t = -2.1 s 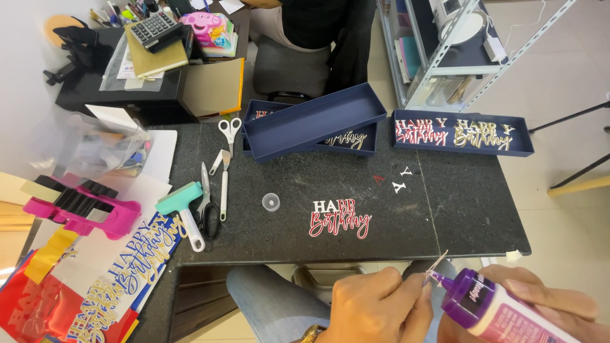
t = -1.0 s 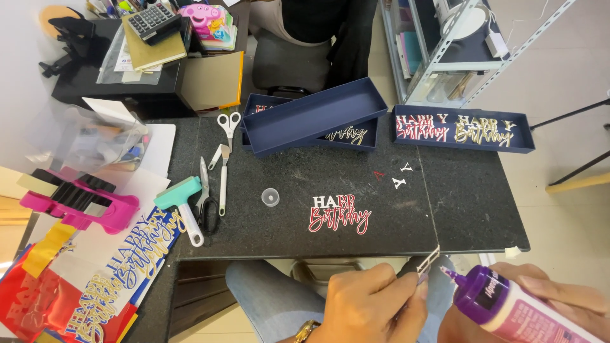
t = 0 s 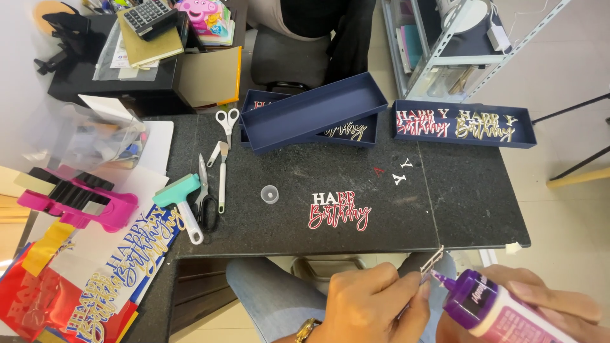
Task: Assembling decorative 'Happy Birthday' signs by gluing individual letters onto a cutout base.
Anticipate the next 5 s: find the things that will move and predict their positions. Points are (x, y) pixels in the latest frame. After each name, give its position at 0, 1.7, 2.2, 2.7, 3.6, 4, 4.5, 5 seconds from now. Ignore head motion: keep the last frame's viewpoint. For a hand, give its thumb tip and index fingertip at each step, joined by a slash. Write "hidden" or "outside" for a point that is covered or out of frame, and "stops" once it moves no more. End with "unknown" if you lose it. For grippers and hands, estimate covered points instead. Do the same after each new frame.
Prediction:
pink and purple glue bottle: (510, 316) (509, 235) (288, 171) (273, 181) (260, 189) stops
purple tweezers: (408, 301) (330, 256) (216, 288) (222, 278) (249, 282) (316, 268) (365, 259) (349, 246)
red letter H with white back: (432, 260) (328, 234) (196, 277) (199, 264) (223, 250) (294, 244) (364, 225) (340, 219)
red and white Happy Birthday cutout: (339, 212) (339, 212) (339, 212) (339, 212) (339, 212) (339, 212) (339, 208) (355, 214)
left hand: (421, 282)/(413, 296) (332, 264)/(344, 266) (219, 291)/(231, 291) (222, 279)/(232, 295) (246, 263)/(261, 260) (306, 267)/(321, 282) (324, 228)/(317, 207) (326, 238)/(323, 219)
right hand: (503, 327)/(501, 282) (470, 230)/(487, 212) (271, 185)/(284, 173) (262, 197)/(271, 177) (261, 211)/(271, 182) (324, 274)/(325, 287) (366, 260)/(362, 257) (346, 244)/(347, 241)

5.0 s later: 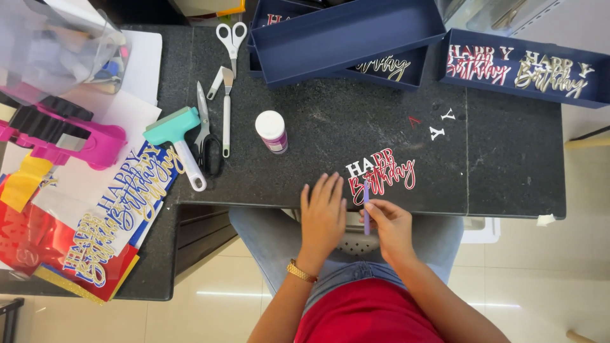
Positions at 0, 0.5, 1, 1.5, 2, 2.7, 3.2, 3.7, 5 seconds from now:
purple tweezers: (367, 208) (343, 202) (342, 199) (341, 202) (340, 202) (354, 221) (368, 193) (366, 192) (418, 203)
red letter H with white back: (362, 179) (354, 170) (354, 167) (354, 167) (353, 169) (354, 163) stops
left hand: (345, 199)/(343, 178) (337, 181)/(342, 167) (341, 180)/(345, 165) (342, 183)/(350, 168) (342, 183)/(350, 169) (346, 182)/(352, 168) (352, 185)/(352, 167) (353, 185)/(352, 167) (348, 187)/(350, 167)
right hand: (365, 205)/(365, 202) (343, 197)/(342, 197) (343, 195)/(342, 196) (341, 195)/(340, 197) (340, 195)/(339, 197) (356, 214)/(355, 214) (368, 183)/(362, 174) (364, 181)/(360, 170) (414, 180)/(405, 171)

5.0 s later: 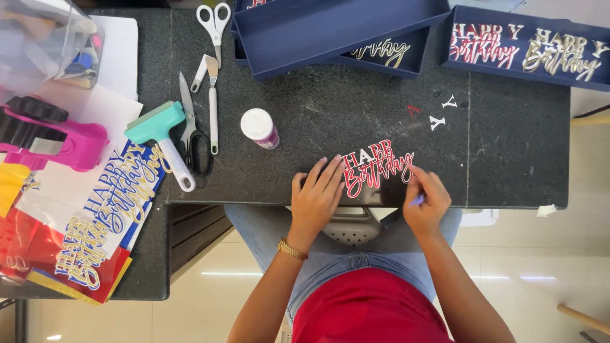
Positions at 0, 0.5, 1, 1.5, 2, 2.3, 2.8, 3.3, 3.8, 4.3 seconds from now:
purple tweezers: (418, 200) (395, 206) (396, 186) (399, 182) (431, 205) (453, 220) (477, 234) (477, 239) (474, 237) (479, 234)
red letter H with white back: (350, 160) (350, 158) (351, 160) (353, 164) (373, 191) (392, 195) (404, 189) (400, 195) (398, 194) (385, 182)
red and white Happy Birthday cutout: (376, 168) (375, 163) (376, 165) (379, 169) (385, 217) (394, 223) (393, 217) (392, 220) (391, 219) (386, 210)
left hand: (345, 184)/(347, 164) (388, 206)/(377, 167) (385, 210)/(377, 169) (384, 212)/(379, 174) (381, 227)/(391, 220) (380, 233)/(386, 231) (416, 232)/(388, 196) (419, 224)/(410, 211) (416, 222)/(409, 212) (415, 220)/(393, 194)
right hand: (414, 175)/(405, 166) (404, 183)/(389, 170) (405, 172)/(388, 154) (408, 169)/(392, 148) (421, 205)/(412, 211) (418, 214)/(413, 213) (430, 219)/(427, 220) (429, 222)/(425, 220) (427, 220)/(422, 218) (431, 218)/(426, 216)

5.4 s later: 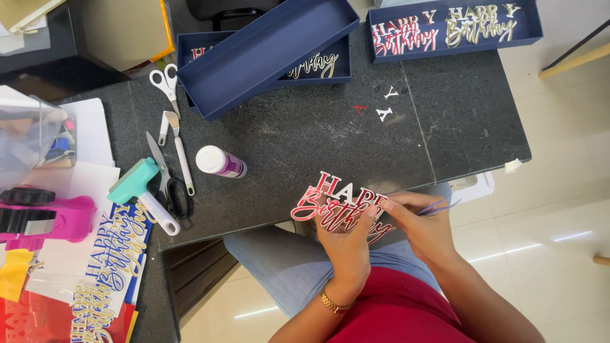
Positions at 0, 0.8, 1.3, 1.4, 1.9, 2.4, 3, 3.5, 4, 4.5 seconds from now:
purple tweezers: (434, 208) (369, 167) (374, 150) (375, 153) (382, 157) stops
red letter H with white back: (328, 183) (291, 162) (284, 160) stops
red letter A with white back: (359, 110) (359, 110) (359, 110) (359, 110) (359, 110) (355, 105) (353, 104) (355, 105) (352, 113) (315, 165)
red and white Happy Birthday cutout: (342, 207) (313, 177) (308, 171) stops
left hand: (371, 207)/(333, 188) (324, 209)/(304, 201) (354, 212)/(326, 176) (353, 211)/(326, 176) (349, 223)/(333, 196) (328, 223)/(317, 200) (325, 225)/(315, 204) (326, 228)/(317, 206) (327, 227)/(318, 205) (322, 168)/(309, 157)
right hand: (385, 202)/(381, 202) (340, 177)/(339, 172) (378, 154)/(374, 147) (380, 155)/(377, 149) (357, 112)/(364, 104) (353, 108)/(354, 102) (352, 108)/(353, 101) (353, 109)/(355, 105) (354, 113)/(357, 106) (321, 166)/(320, 162)

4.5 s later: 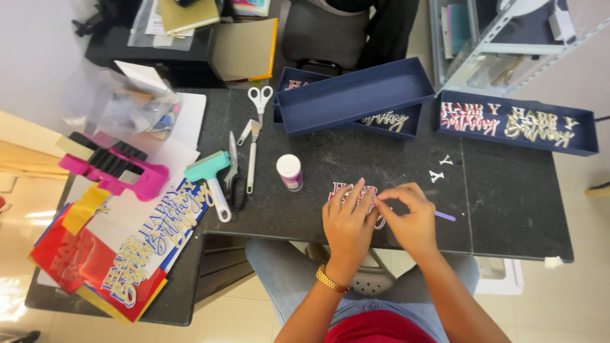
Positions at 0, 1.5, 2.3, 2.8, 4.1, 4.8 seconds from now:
pink and purple glue bottle: (291, 172) (308, 169) (515, 302) (517, 300) (511, 299) (520, 301)
red letter A with white back: (375, 199) (278, 197) (406, 286) (415, 287) (402, 279) (394, 275)
left hand: (380, 203)/(373, 190) (283, 196)/(280, 187) (405, 299)/(408, 268) (417, 306)/(421, 270) (406, 291)/(408, 264) (401, 284)/(400, 256)
right hand: (377, 202)/(379, 198) (295, 179)/(305, 159) (489, 313)/(527, 284) (501, 312)/(528, 280) (493, 308)/(527, 279) (476, 304)/(517, 275)

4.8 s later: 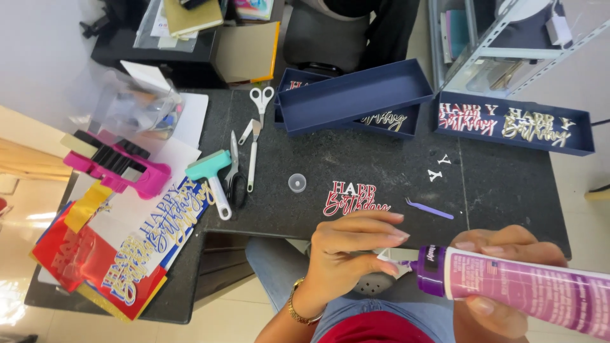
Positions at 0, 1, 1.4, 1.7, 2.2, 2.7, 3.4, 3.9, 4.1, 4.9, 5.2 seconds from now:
pink and purple glue bottle: (515, 284) (578, 264) (586, 318) (585, 319) (586, 314) (578, 315) (574, 317) (542, 235) (382, 179) (295, 172) (295, 172)
red letter A with white back: (392, 260) (416, 232) (471, 264) (471, 268) (466, 268) (466, 266) (470, 267) (415, 256) (326, 245) (267, 257) (275, 255)
left hand: (399, 270)/(398, 242) (425, 244)/(424, 218) (478, 277)/(481, 252) (477, 281)/(482, 256) (473, 281)/(477, 254) (470, 276)/(474, 251) (475, 276)/(481, 254) (423, 267)/(424, 242) (338, 253)/(333, 232) (281, 261)/(271, 244) (282, 260)/(278, 244)
right hand: (473, 289)/(512, 260) (546, 270)/(557, 240) (538, 311)/(578, 296) (536, 313)/(578, 297) (538, 306)/(578, 295) (530, 305)/(579, 296) (528, 311)/(573, 292) (500, 233)/(519, 221) (360, 188)/(368, 179) (285, 185)/(298, 165) (300, 193)/(315, 158)

